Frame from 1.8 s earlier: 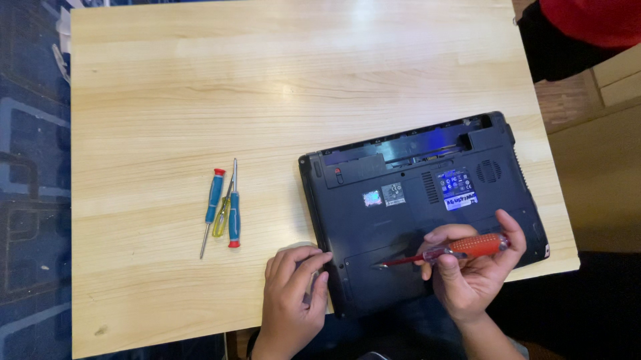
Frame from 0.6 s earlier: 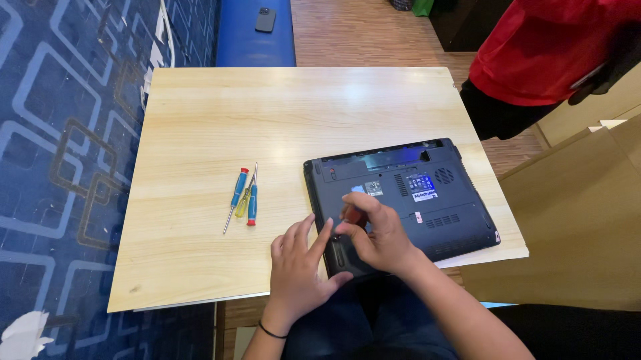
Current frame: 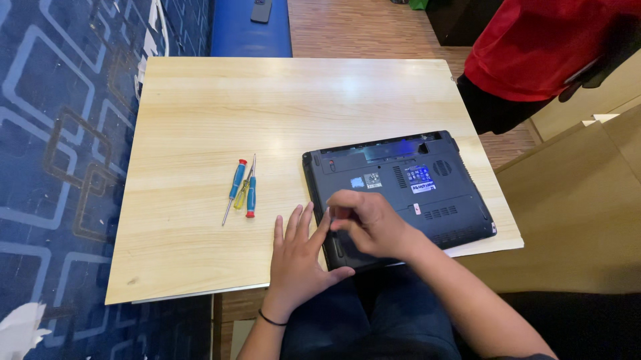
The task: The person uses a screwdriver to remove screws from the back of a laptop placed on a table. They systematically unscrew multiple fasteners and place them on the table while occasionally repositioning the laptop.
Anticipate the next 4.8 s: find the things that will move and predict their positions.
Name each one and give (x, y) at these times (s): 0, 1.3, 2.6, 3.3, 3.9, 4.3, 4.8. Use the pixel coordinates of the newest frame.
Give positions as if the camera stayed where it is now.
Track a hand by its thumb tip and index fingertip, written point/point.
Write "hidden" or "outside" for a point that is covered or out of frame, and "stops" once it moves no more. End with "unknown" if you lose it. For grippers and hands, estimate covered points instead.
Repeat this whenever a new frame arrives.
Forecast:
red-handled screwdriver: (339, 214) (350, 213) (348, 204) (357, 208) (344, 212) (348, 198) (384, 198)
left hand: (356, 271)/(330, 210) (361, 222)/(349, 214) (352, 215)/(345, 208) (349, 223)/(347, 209) (345, 230)/(344, 204) (348, 222)/(341, 204) (342, 208)/(329, 198)
right hand: (335, 219)/(331, 207) (347, 212)/(339, 200) (353, 201)/(340, 180) (347, 208)/(354, 178) (359, 204)/(345, 194) (342, 202)/(344, 176) (390, 193)/(390, 173)

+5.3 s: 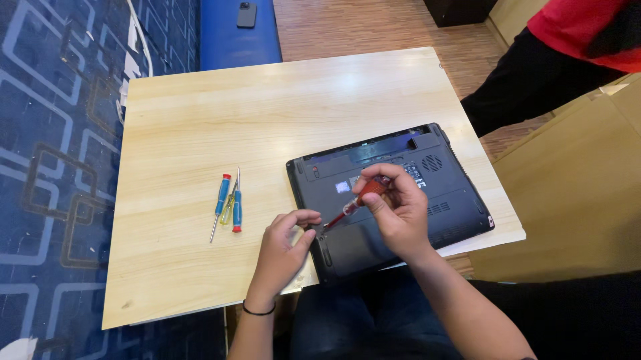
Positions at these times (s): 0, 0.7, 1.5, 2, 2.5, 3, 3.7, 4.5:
red-handled screwdriver: (358, 201) (382, 210) (380, 227) (372, 185) (338, 216) (320, 220) (335, 247) (333, 240)
black laptop: (389, 200) (389, 200) (392, 206) (387, 177) (389, 183) (381, 168) (385, 179) (386, 184)
small black screw: (322, 232) (301, 227) (278, 221) stops
left hand: (313, 230)/(320, 216) (283, 218)/(285, 215) (271, 258)/(280, 250) (284, 243)/(293, 233) (311, 247)/(310, 220) (315, 155)/(299, 133) (329, 166)/(312, 141) (327, 232)/(341, 216)
right hand: (363, 193)/(365, 173) (407, 199)/(416, 184) (411, 217)/(413, 204) (384, 176)/(400, 159) (333, 214)/(340, 185) (311, 225)/(312, 201) (317, 256)/(317, 233) (329, 246)/(321, 221)

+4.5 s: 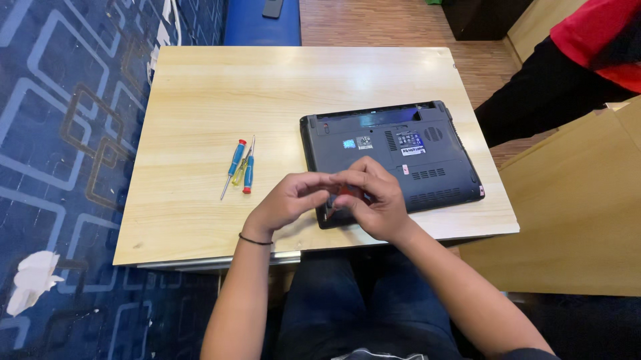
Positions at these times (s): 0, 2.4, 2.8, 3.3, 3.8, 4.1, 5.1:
red-handled screwdriver: (340, 198) hidden (333, 199) (329, 188) (331, 192) (334, 192) (339, 193)
right hand: (336, 198)/(331, 176) (334, 197)/(323, 191) (333, 189)/(325, 181) (324, 190)/(315, 171) (328, 192)/(321, 168) (338, 187)/(324, 171) (334, 195)/(329, 169)

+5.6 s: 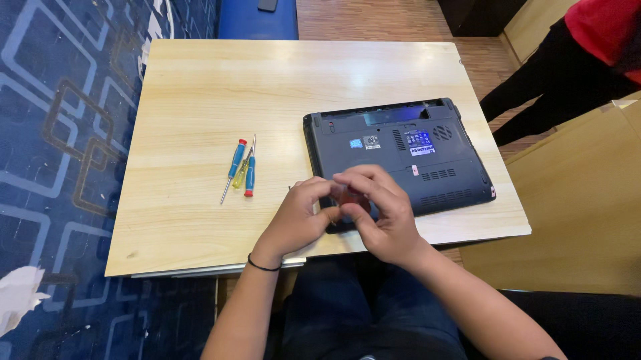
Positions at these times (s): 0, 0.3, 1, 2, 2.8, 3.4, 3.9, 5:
red-handled screwdriver: (349, 201) (346, 199) (349, 203) (387, 209) (397, 207) (380, 210) (389, 209) (493, 151)
left hand: (353, 211)/(344, 204) (354, 213)/(350, 205) (354, 219)/(350, 201) (320, 212)/(325, 203) (324, 223)/(327, 211) (323, 226)/(326, 219) (299, 203)/(301, 198) (336, 160)/(338, 147)
right hand: (341, 200)/(335, 171) (345, 201)/(336, 177) (338, 207)/(335, 176) (402, 194)/(409, 194) (418, 187)/(421, 193) (399, 201)/(410, 189) (409, 199)/(421, 187) (512, 138)/(520, 144)

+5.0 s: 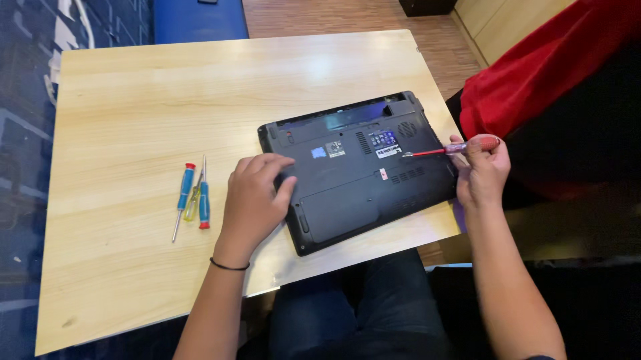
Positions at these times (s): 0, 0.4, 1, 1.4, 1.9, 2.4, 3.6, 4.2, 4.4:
red-handled screwdriver: (456, 148) (459, 175) (508, 215) (503, 210) (488, 204) (484, 206) (491, 194) (500, 193) (500, 200)
black laptop: (361, 170) (353, 172) (342, 174) stops
left hand: (294, 181)/(295, 166) (313, 181)/(325, 159) (385, 232)/(399, 204) (407, 231)/(427, 206) (408, 232)/(427, 203) (437, 224)/(447, 198) (483, 215)/(480, 205) (491, 208)/(492, 206) (492, 216)/(490, 204)
right hand: (473, 134)/(481, 138) (479, 161)/(478, 162) (514, 214)/(550, 203) (502, 208)/(536, 193) (482, 196)/(514, 183) (483, 200)/(489, 185) (495, 190)/(507, 176) (499, 191)/(518, 167) (493, 197)/(512, 179)

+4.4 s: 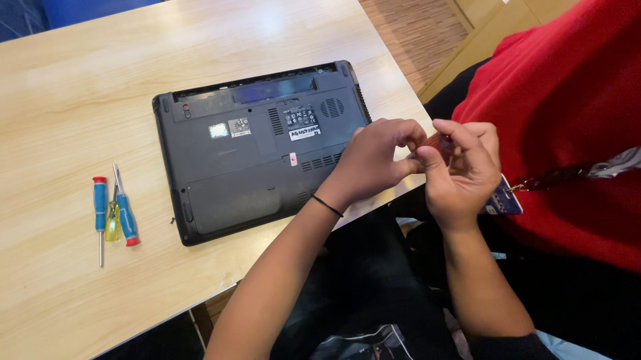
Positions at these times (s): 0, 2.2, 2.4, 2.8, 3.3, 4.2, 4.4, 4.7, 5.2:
red-handled screwdriver: (431, 147) (423, 164) (430, 156) (430, 149) (423, 147) (426, 157) (422, 153) (421, 152) (460, 171)
left hand: (428, 165)/(424, 152) (412, 171)/(414, 160) (425, 173)/(429, 158) (425, 170)/(426, 157) (418, 161)/(422, 151) (427, 168)/(418, 156) (419, 167)/(420, 160) (425, 170)/(419, 163) (397, 153)/(403, 139)
right hand: (420, 146)/(439, 121) (442, 165)/(453, 155) (433, 152)/(452, 135) (428, 149)/(441, 122) (432, 142)/(434, 122) (418, 150)/(434, 129) (426, 155)/(430, 134) (420, 149)/(421, 131) (472, 158)/(493, 159)

